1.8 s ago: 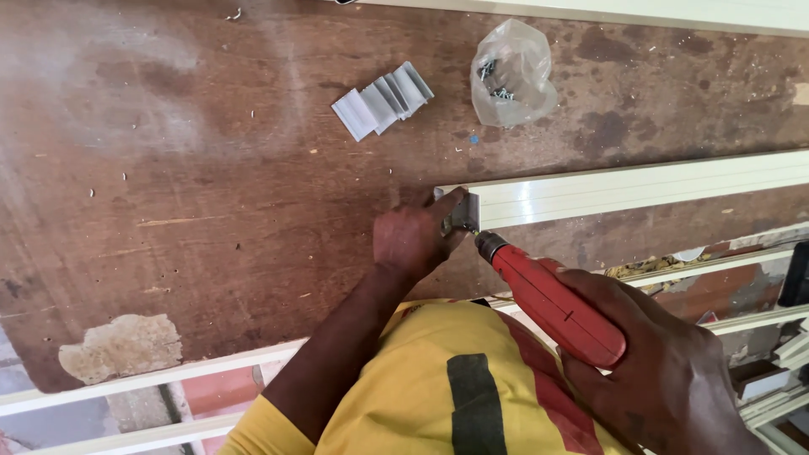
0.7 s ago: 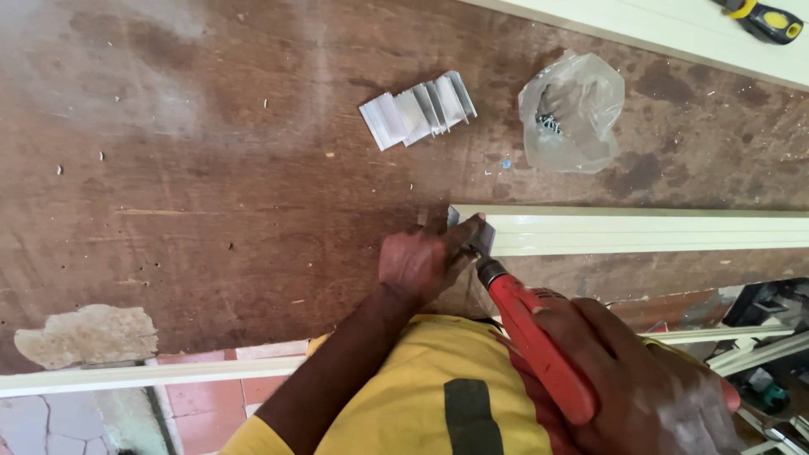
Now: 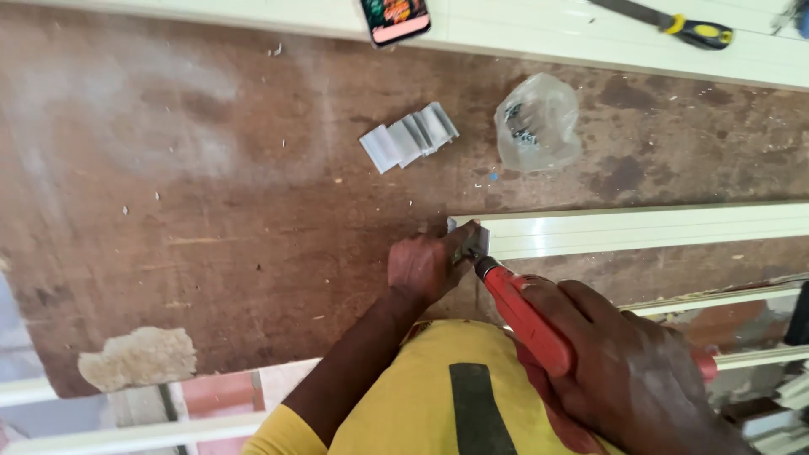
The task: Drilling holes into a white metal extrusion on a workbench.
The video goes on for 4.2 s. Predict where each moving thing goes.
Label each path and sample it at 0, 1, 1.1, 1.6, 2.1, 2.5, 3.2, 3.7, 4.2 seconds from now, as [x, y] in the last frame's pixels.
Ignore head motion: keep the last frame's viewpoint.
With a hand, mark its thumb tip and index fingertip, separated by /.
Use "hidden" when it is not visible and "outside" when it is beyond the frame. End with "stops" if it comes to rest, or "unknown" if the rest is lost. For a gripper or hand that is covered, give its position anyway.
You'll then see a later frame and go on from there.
red electric drill: [526, 316] [619, 375] [617, 380] [603, 402] [604, 400] [605, 401] [611, 387] [582, 372] [569, 361]
left hand: [469, 264]/[474, 225] [439, 228]/[445, 209] [454, 236]/[464, 220] [470, 235]/[475, 241] [477, 245]/[485, 234] [474, 248]/[477, 246] [478, 245]/[485, 245] [474, 260]/[461, 257] [476, 261]/[463, 260]
right hand: [535, 356]/[533, 277] [598, 433]/[646, 361] [592, 440]/[642, 367] [575, 453]/[631, 388] [578, 453]/[634, 387] [580, 454]/[634, 388] [588, 439]/[635, 370] [569, 416]/[611, 347] [560, 408]/[597, 336]

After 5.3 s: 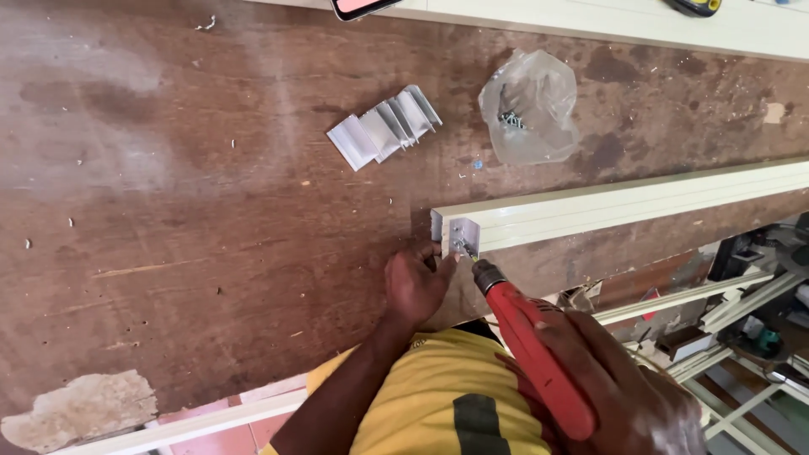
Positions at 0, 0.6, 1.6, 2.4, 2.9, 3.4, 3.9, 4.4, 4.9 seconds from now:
red electric drill: [536, 351] [530, 333] [604, 395] [622, 375] [582, 358] [596, 354] [583, 356] [598, 376] [600, 395]
long white metal extrusion: [622, 203] [622, 203] [738, 200] [596, 214] [474, 226] [483, 210] [455, 233] [477, 266] [477, 266]
small aluminium angle bracket: [464, 235] [464, 235] [457, 215] hidden hidden hidden hidden hidden hidden
left hand: [456, 257]/[447, 259] [455, 257]/[442, 254] [443, 236]/[430, 229] unknown
right hand: [540, 403]/[550, 321] [518, 366]/[534, 292] [603, 437]/[631, 361] [618, 418]/[650, 357] [580, 401]/[607, 337] [585, 395]/[613, 336] [575, 394]/[607, 333] [595, 417]/[612, 349] [613, 423]/[627, 363]

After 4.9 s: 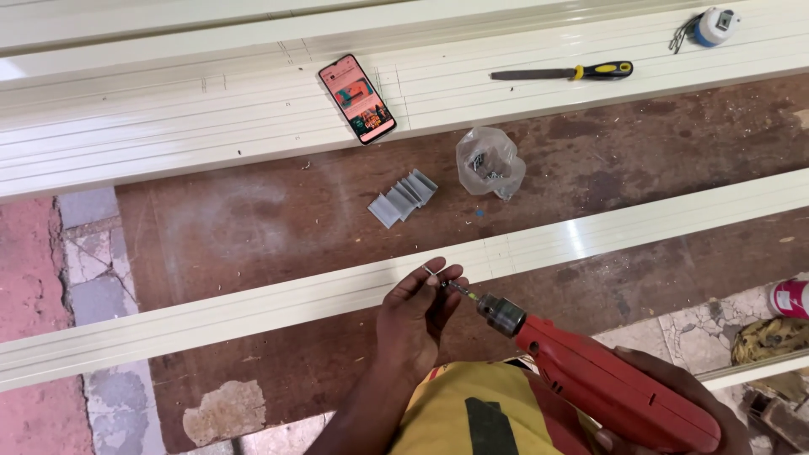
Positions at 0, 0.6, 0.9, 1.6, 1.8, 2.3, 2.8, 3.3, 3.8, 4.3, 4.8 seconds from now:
red electric drill: [607, 385] [599, 371] [602, 367] [619, 369] [624, 372] [625, 369] [620, 369] [635, 366] [647, 366] stops
small aluminium angle bracket: [383, 211] [383, 211] [383, 211] [383, 211] [383, 211] [383, 211] [381, 208] [380, 206] [471, 230] [460, 244] [467, 260]
small silver screw: [431, 273] [453, 266] [455, 262] [488, 238] [499, 239] [490, 235] [472, 238] [503, 232] [518, 231] [526, 233] [526, 236]
left hand: [433, 280]/[442, 264] [444, 267]/[454, 263] [445, 257]/[457, 260] [341, 133]/[336, 85] [335, 135]/[340, 92] [334, 135]/[334, 111] [381, 187]/[389, 180] [387, 224]/[368, 195] [454, 231]/[454, 232] [472, 259]/[454, 223] [492, 277]/[470, 234]
right hand: [622, 409]/[631, 353] [610, 411]/[630, 349] [623, 407]/[643, 346] [702, 384]/[722, 343] [710, 380]/[731, 339] [648, 393]/[683, 343] [608, 400]/[645, 349] [624, 404]/[666, 355] [631, 403]/[674, 354] [640, 408]/[678, 356] [638, 409]/[670, 355]

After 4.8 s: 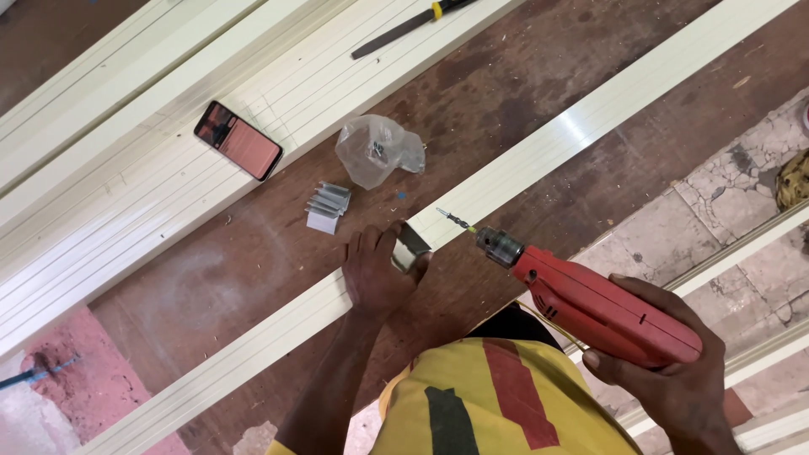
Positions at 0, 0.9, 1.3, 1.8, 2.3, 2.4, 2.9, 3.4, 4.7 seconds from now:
red electric drill: [594, 306] [601, 296] [581, 287] [585, 282] [571, 280] [566, 288] [474, 292] [461, 279] [426, 274]
small silver screw: [442, 211] [449, 207] [433, 210] [436, 204] [430, 208] [430, 218] [398, 256] [397, 255] hidden
left hand: [433, 258]/[398, 224] [428, 273]/[406, 240] [432, 270]/[407, 238] [434, 270]/[408, 239] [432, 271]/[407, 240] [432, 271]/[408, 241] [435, 269]/[416, 243] [438, 269]/[422, 242] [437, 262]/[421, 237]
right hand: [591, 356]/[620, 287] [595, 338]/[623, 272] [579, 331]/[604, 266] [579, 326]/[608, 264] [571, 328]/[595, 263] [565, 335]/[586, 267] [490, 329]/[476, 262] [475, 313]/[460, 247] [436, 309]/[415, 248]

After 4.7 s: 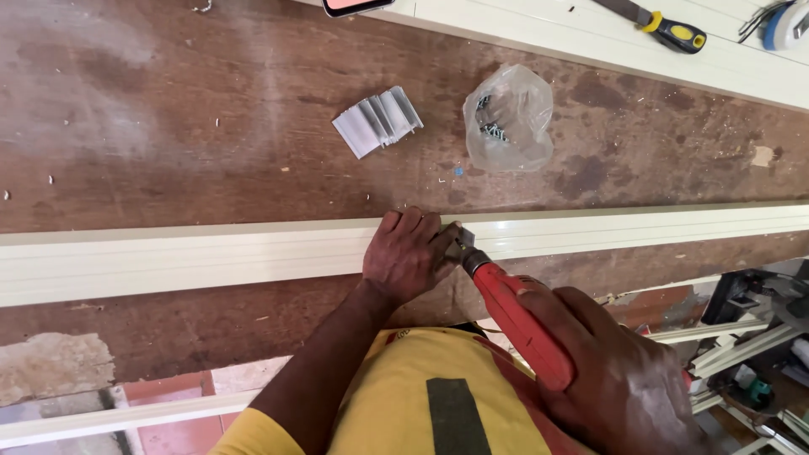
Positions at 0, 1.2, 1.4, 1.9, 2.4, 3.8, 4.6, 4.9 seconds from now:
red electric drill: [521, 321] [579, 357] [555, 334] [528, 319] [525, 318] [539, 349] [524, 332] [520, 326]
small aluminium angle bracket: [461, 240] [478, 241] stops
left hand: [455, 264]/[455, 227] [405, 207]/[414, 192] [377, 182]/[387, 173] [391, 185]/[391, 165] [404, 194]/[404, 140] [463, 266]/[470, 226] stops
right hand: [510, 365]/[525, 284] [566, 403]/[608, 338] [547, 387]/[579, 318] [513, 373]/[555, 300] [509, 370]/[553, 299] [541, 392]/[558, 312] [556, 375]/[533, 292] [542, 361]/[523, 291]

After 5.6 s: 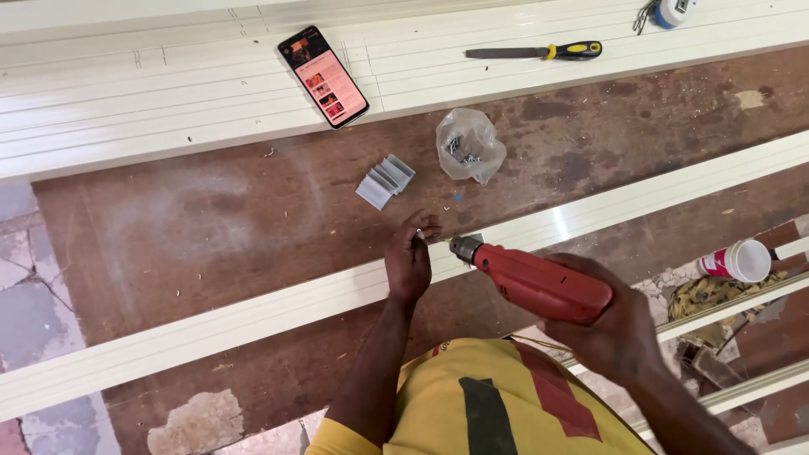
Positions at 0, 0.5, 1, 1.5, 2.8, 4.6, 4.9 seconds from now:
red electric drill: [537, 282] [508, 284] [499, 282] [553, 298] [516, 301] [586, 295] [623, 319]
long white metal extrusion: [436, 262] [436, 262] [436, 262] [436, 262] [436, 262] hidden [527, 210]
left hand: [416, 242]/[429, 213] [428, 238]/[427, 210] [430, 242]/[433, 214] [467, 270]/[447, 215] [468, 267]/[463, 237] unknown
right hand: [541, 329]/[557, 261] [518, 327]/[526, 263] [516, 322]/[515, 261] [556, 333]/[570, 273] [515, 336]/[520, 272] [601, 334]/[592, 273] [642, 359]/[630, 289]

